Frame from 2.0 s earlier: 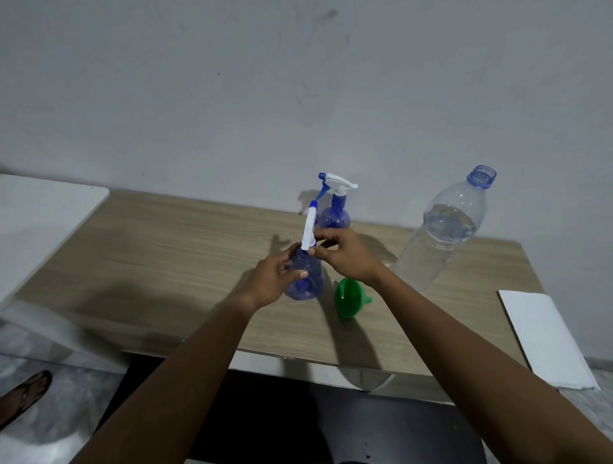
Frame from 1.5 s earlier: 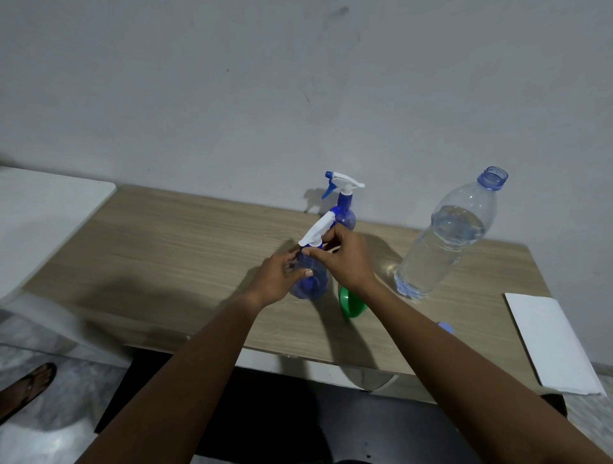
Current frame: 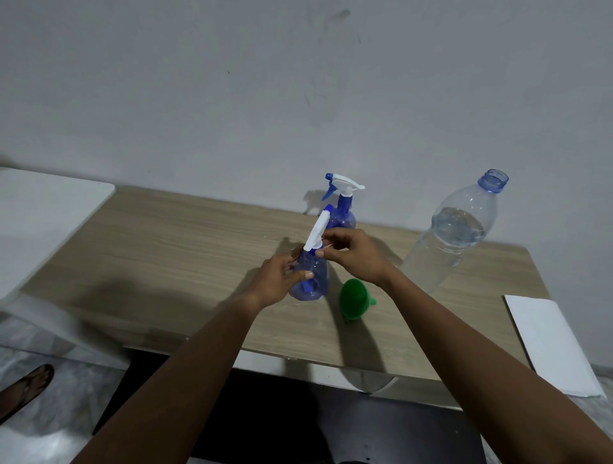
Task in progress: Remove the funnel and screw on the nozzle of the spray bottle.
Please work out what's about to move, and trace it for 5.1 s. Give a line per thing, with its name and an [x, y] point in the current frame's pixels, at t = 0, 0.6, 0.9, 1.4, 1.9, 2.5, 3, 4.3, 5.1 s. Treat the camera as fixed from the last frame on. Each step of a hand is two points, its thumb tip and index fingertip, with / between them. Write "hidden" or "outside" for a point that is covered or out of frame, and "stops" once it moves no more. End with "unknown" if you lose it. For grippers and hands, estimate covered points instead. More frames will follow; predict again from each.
tapered light blue spray bottle: [309, 276] [309, 277] [309, 276] [310, 277] [309, 276] [310, 277] [307, 306] [295, 366] [297, 331]
white spray nozzle with dark blue trigger: [318, 231] [318, 231] [317, 230] [318, 231] [317, 230] [319, 232] [316, 240] [303, 291] [308, 257]
left hand: [310, 275]/[310, 252] [310, 275]/[309, 251] [310, 276]/[309, 250] [309, 276]/[307, 252] [310, 275]/[310, 249] [310, 276]/[309, 253] [310, 301]/[314, 281] [304, 343]/[297, 342] [302, 310]/[303, 305]
right hand: [320, 253]/[315, 241] [310, 258]/[322, 248] [319, 254]/[313, 240] [314, 259]/[318, 247] [309, 256]/[310, 246] [315, 254]/[310, 243] [308, 265]/[322, 248] [294, 303]/[295, 303] [299, 277]/[309, 271]

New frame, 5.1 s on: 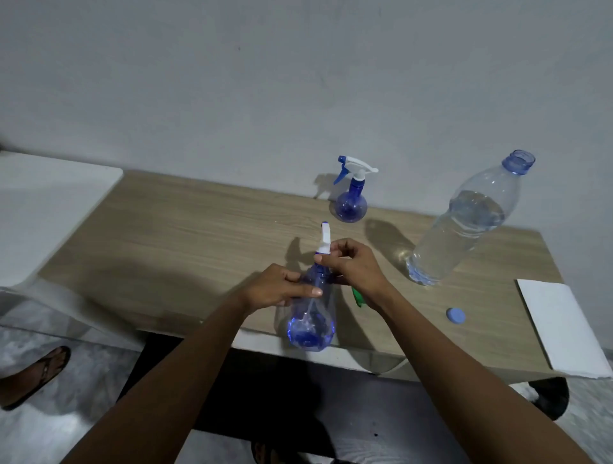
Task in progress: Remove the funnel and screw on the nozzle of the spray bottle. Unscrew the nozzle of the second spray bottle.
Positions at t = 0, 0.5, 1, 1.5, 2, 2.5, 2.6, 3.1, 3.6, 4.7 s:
tapered light blue spray bottle: [312, 313] [321, 219] [317, 193] stops
white spray nozzle with dark blue trigger: [325, 240] [319, 164] [316, 153] [316, 150] stops
round dark blue spray bottle: [351, 204] [351, 204] [349, 211] [352, 214] [353, 224] [329, 270] [328, 278] [332, 286] stops
white spray nozzle with light blue trigger: [356, 167] [356, 167] [357, 165] [362, 166] [367, 174] [336, 232] [332, 241] [335, 247] stops
left hand: [318, 293]/[318, 288] [330, 212]/[323, 201] [332, 188]/[317, 181] [335, 185]/[316, 177] [329, 200]/[315, 188] [324, 274]/[325, 247] [324, 280]/[325, 258] [322, 288]/[327, 273] [321, 286]/[322, 268] [322, 287]/[324, 266]
right hand: [314, 261]/[324, 254] [328, 191]/[330, 182] [356, 184]/[368, 179] [357, 187]/[366, 181] [359, 197]/[368, 189] [330, 255]/[340, 245] [326, 263]/[336, 252] [330, 269]/[341, 264] [323, 272]/[334, 255] [331, 275]/[338, 254]

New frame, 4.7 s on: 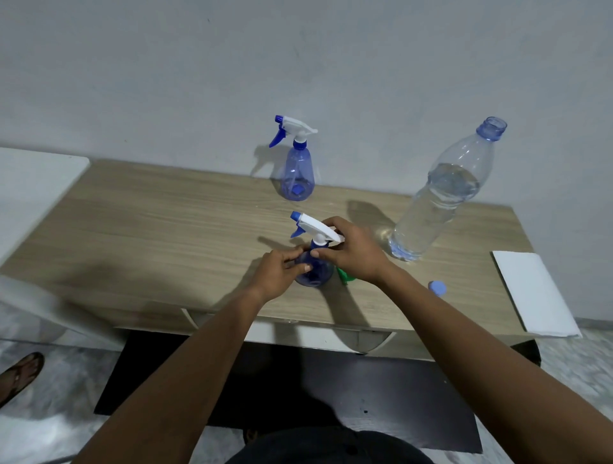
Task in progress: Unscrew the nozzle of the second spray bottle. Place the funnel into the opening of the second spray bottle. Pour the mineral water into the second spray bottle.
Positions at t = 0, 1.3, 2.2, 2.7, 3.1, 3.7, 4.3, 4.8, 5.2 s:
round dark blue spray bottle: [315, 269] [320, 265] [321, 264] [325, 265] [339, 266] [340, 268] [349, 264] stops
white spray nozzle with light blue trigger: [316, 229] [336, 210] [325, 220] stops
green plastic funnel: [345, 276] [345, 276] [350, 262] [363, 218] [357, 217] [354, 230] [359, 226] stops
left hand: [306, 267]/[308, 247] [318, 268]/[319, 258] [321, 267]/[321, 256] [326, 266]/[324, 264] [337, 265]/[333, 268] [339, 265]/[338, 260] [349, 265]/[341, 252] stops
right hand: [315, 254]/[321, 233] [337, 224]/[343, 218] [354, 284]/[350, 236] [363, 241]/[375, 205] [360, 235]/[365, 208] [365, 249]/[388, 213] [422, 182]/[483, 162] [426, 190]/[480, 164] [423, 182]/[472, 161]

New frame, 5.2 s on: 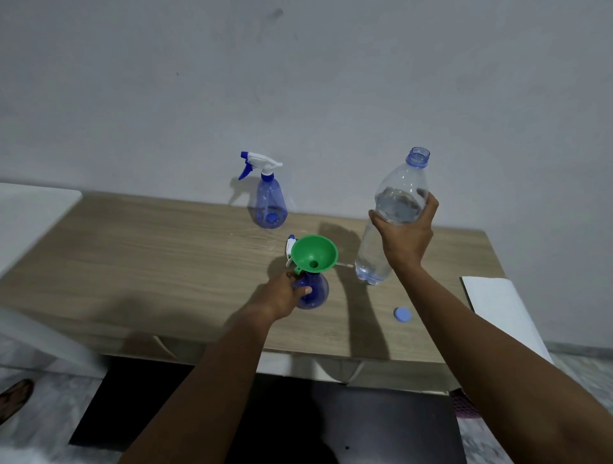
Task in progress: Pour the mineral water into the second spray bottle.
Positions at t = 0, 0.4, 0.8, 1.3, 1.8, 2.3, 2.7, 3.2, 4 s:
large clear mineral water bottle: [395, 215] [416, 216] [397, 278] [410, 309] [419, 321] [425, 322] stops
right hand: [370, 211]/[416, 191] [391, 215]/[438, 182] [368, 271]/[375, 221] [376, 295]/[366, 251] [375, 306]/[362, 268] [376, 308]/[357, 268] [377, 308]/[358, 270] stops

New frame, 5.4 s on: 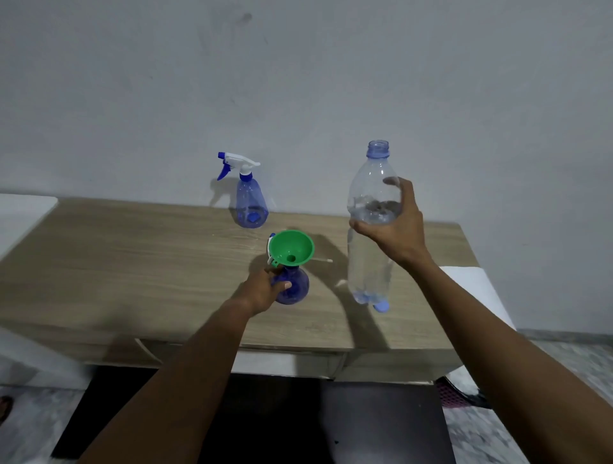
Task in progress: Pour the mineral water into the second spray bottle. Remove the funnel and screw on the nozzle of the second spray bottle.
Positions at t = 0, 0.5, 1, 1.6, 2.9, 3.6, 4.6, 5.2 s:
round dark blue spray bottle: [291, 285] [291, 285] [291, 295] [284, 301] [261, 283] stops
white spray nozzle with light blue trigger: [270, 241] [270, 241] [270, 241] [270, 241] [275, 246] [274, 227] [259, 235] [257, 245]
green plastic funnel: [290, 249] [290, 249] [290, 249] [304, 235] [292, 284] stops
large clear mineral water bottle: [373, 226] [381, 221] stops
left hand: [291, 283]/[286, 274] [290, 282]/[287, 282] [291, 293]/[290, 288] [281, 302]/[284, 291] [255, 286]/[257, 270] [256, 286]/[258, 270] [255, 283]/[258, 272] [254, 283]/[256, 275]
right hand: [353, 225]/[382, 185] [357, 222]/[402, 190] [318, 283]/[328, 263] [297, 262]/[309, 228] [283, 247]/[290, 237] [280, 241]/[277, 234] [258, 255]/[251, 242] [259, 260]/[252, 249]

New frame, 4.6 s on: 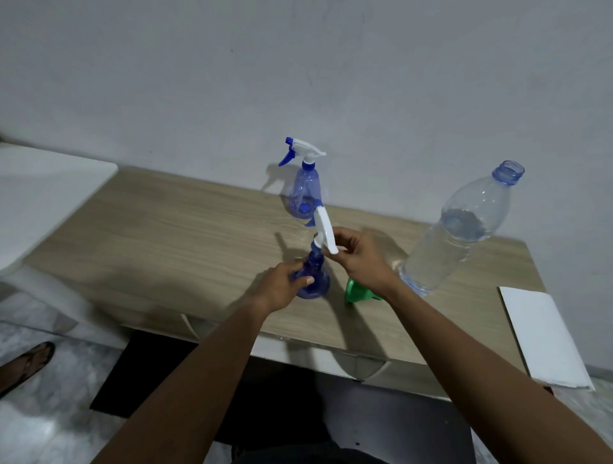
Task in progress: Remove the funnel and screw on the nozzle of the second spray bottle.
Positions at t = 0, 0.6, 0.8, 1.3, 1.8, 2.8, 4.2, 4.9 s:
right hand: [323, 250]/[317, 236] [321, 255]/[313, 243] [321, 255]/[313, 242] [321, 257]/[313, 241] [315, 260]/[315, 250] [310, 262]/[318, 253] [321, 262]/[311, 251] [318, 261]/[312, 251]

